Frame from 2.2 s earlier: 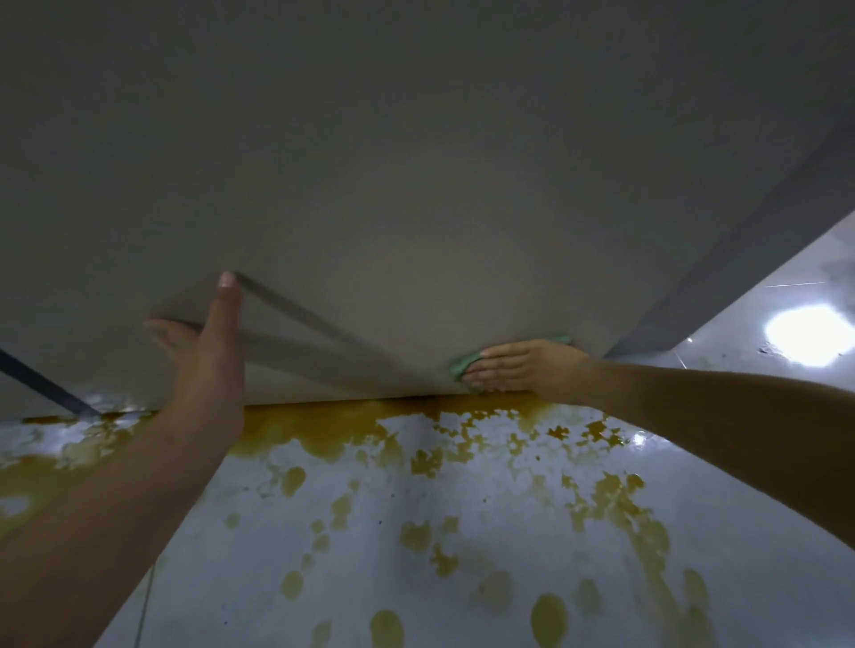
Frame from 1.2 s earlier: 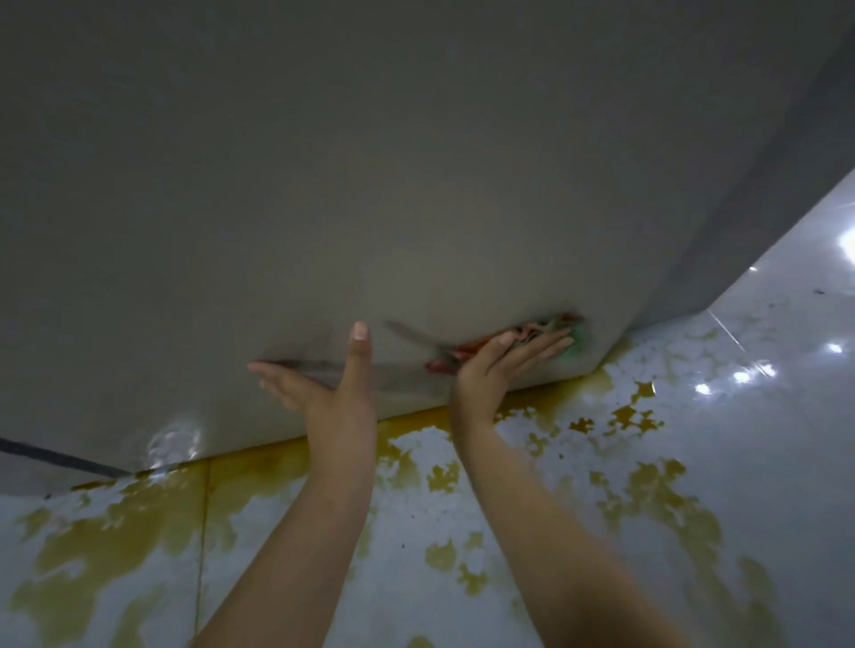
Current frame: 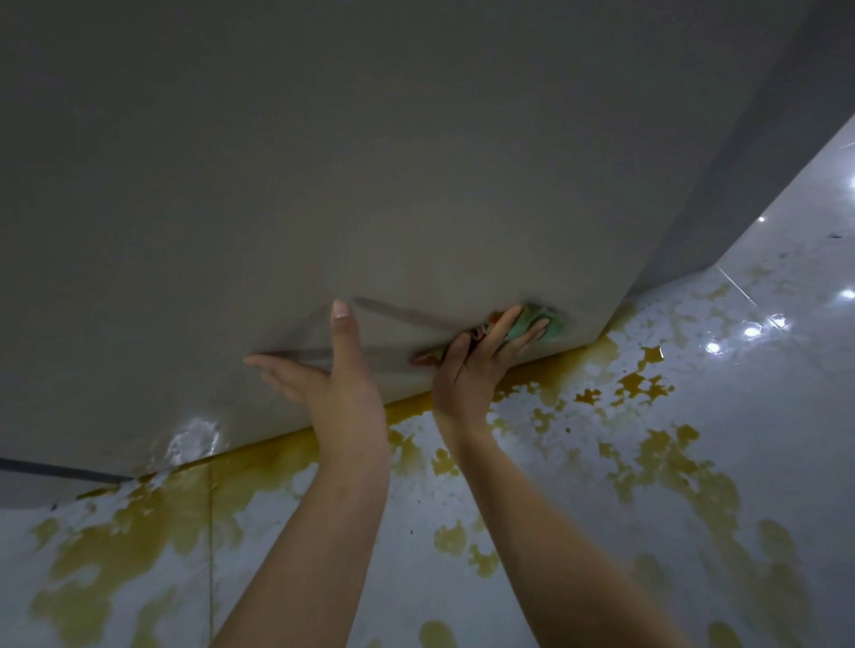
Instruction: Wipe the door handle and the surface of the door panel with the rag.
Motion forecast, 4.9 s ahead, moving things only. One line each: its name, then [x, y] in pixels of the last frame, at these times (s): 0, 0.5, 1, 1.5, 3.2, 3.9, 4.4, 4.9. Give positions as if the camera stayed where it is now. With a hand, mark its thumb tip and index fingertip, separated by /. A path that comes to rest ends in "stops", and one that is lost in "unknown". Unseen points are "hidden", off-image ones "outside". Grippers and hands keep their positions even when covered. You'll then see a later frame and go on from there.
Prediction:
red and green rag: [501, 331] [445, 328] [396, 210] [343, 188] [544, 337] [454, 375] [365, 409] [326, 537]
left hand: [337, 309]/[250, 356] [295, 328]/[249, 334] [249, 336]/[190, 335] [192, 365]/[138, 382] [353, 330]/[265, 326] [339, 327]/[256, 327] [262, 382]/[188, 375] [250, 500]/[278, 467]
right hand: [470, 322]/[517, 300] [405, 337]/[408, 316] [327, 240]/[325, 194] [278, 220]/[265, 159] [565, 307]/[607, 309] [435, 362]/[462, 361] [336, 422]/[350, 400] [317, 493]/[338, 431]

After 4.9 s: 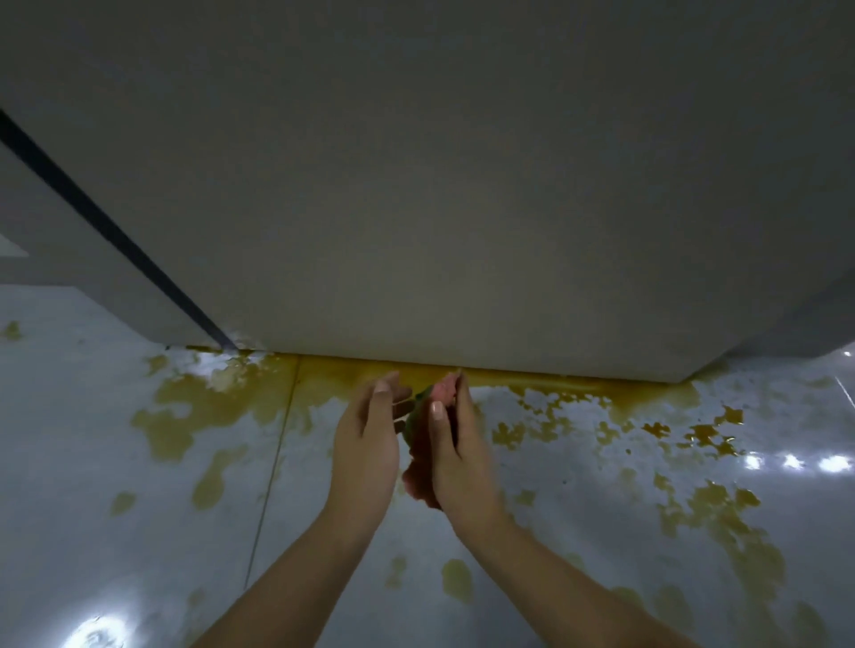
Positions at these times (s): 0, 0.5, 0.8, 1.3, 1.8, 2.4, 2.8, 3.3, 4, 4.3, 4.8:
red and green rag: [423, 438] [257, 447] [129, 450] [143, 473] [153, 444] [159, 467] [217, 449] [404, 429] [425, 396] [425, 394] [448, 389]
left hand: [379, 381]/[403, 367] [226, 388]/[272, 398] [48, 419]/[94, 431] [41, 459]/[74, 451] [130, 419]/[169, 414] [97, 439]/[120, 443] [162, 420]/[181, 394] [393, 395]/[386, 407] [411, 360]/[400, 371] [407, 355]/[401, 360] [424, 355]/[409, 366]
right hand: [432, 399]/[455, 359] [247, 379]/[264, 331] [98, 351]/[112, 320] [126, 410]/[133, 382] [145, 444]/[155, 342] [142, 423]/[157, 434] [218, 392]/[209, 372] [396, 400]/[402, 395] [423, 366]/[434, 374] [423, 365]/[435, 373] [449, 371]/[448, 374]

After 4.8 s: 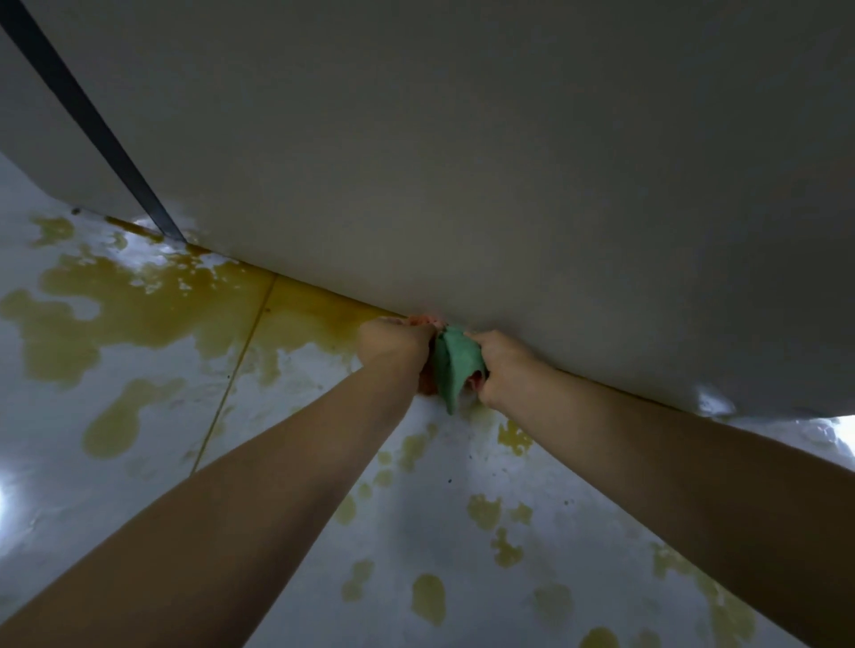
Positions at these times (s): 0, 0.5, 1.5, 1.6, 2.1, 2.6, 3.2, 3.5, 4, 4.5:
red and green rag: [452, 365] [494, 374] [577, 432] [538, 440] outside outside outside outside outside outside
left hand: [437, 319]/[418, 330] [480, 332]/[468, 346] [557, 373]/[543, 377] [516, 369]/[503, 372] unknown
right hand: [452, 341]/[447, 342] [494, 348]/[487, 351] [594, 387]/[566, 383] [556, 389]/[525, 384] outside outside outside [102, 168]/[61, 154] outside outside

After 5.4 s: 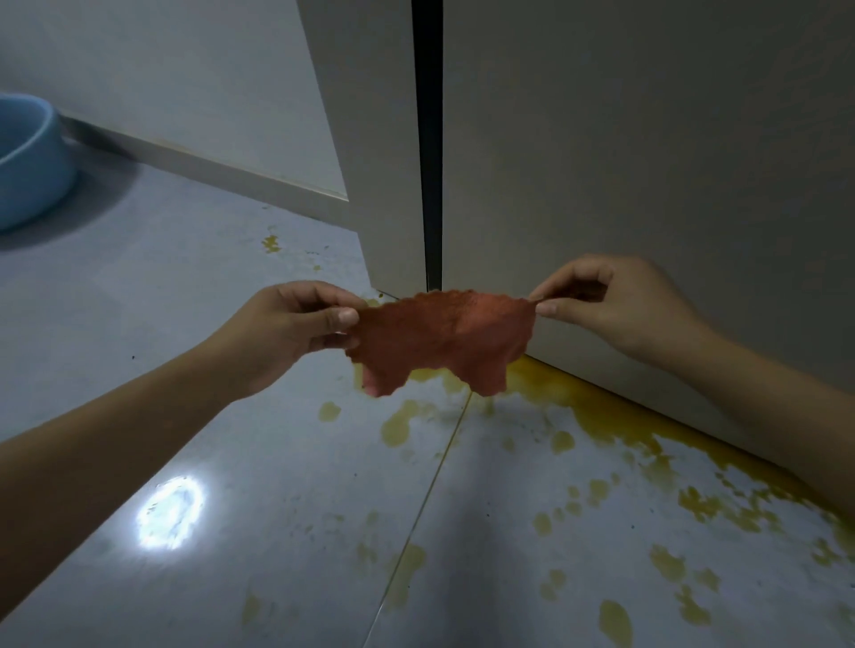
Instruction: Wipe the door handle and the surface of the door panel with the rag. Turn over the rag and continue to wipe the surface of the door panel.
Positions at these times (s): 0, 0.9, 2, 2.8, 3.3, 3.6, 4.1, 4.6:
red and green rag: [444, 338] [434, 359] [448, 367] [488, 328] [506, 339] [480, 360] outside hidden
left hand: [360, 324]/[364, 312] [429, 311]/[416, 316] [467, 330]/[481, 312] [446, 309]/[442, 314] [481, 334]/[470, 321] [464, 302]/[475, 297] outside unknown
right hand: [531, 306]/[531, 301] [507, 315]/[504, 312] [476, 315]/[497, 291] [499, 270]/[496, 285] [495, 264]/[482, 275] [484, 261]/[482, 265] outside unknown

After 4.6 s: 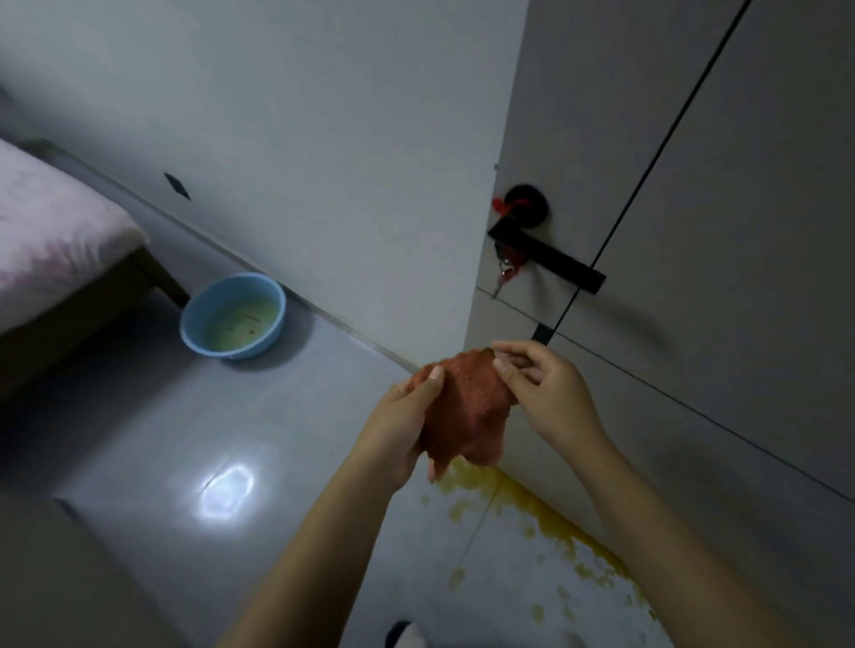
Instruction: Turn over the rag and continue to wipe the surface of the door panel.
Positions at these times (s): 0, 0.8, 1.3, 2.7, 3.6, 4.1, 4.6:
red and green rag: [465, 408] [435, 266] [392, 242] outside hidden hidden hidden
grey door with black handle: [681, 314] [726, 178] [756, 227] hidden hidden hidden hidden
left hand: [442, 370]/[459, 373] [413, 218]/[419, 234] [391, 187]/[405, 208] outside unknown
right hand: [493, 358]/[488, 344] [491, 208]/[525, 239] [484, 235]/[511, 254] outside unknown

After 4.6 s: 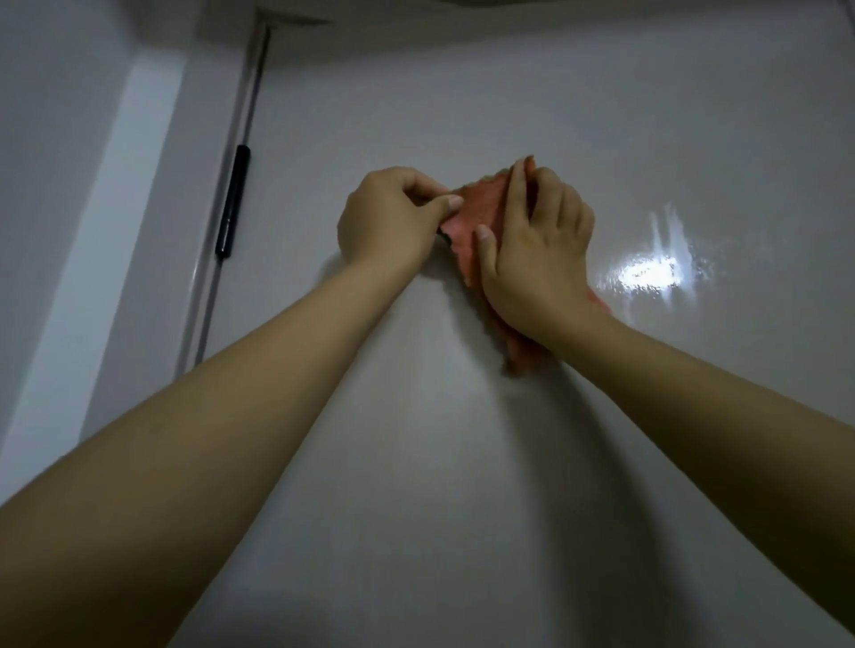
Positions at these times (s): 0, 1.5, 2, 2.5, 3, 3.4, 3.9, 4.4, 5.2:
red and green rag: [497, 254] [418, 230] [456, 215] [485, 229] [593, 262] [680, 265] [703, 277] [770, 311] [800, 416]
left hand: [460, 191]/[450, 197] [303, 250]/[294, 199] [304, 250]/[298, 200] [339, 259]/[333, 228] [491, 242]/[491, 197] [553, 272]/[524, 223] [621, 286]/[602, 234] [664, 312]/[629, 249] [693, 336]/[668, 277]
right hand: [483, 222]/[529, 159] [378, 197]/[386, 157] [430, 174]/[448, 144] [463, 190]/[482, 160] [578, 224]/[595, 187] [680, 223]/[688, 197] [705, 239]/[708, 209] [775, 273]/[785, 249] [783, 379]/[773, 337]

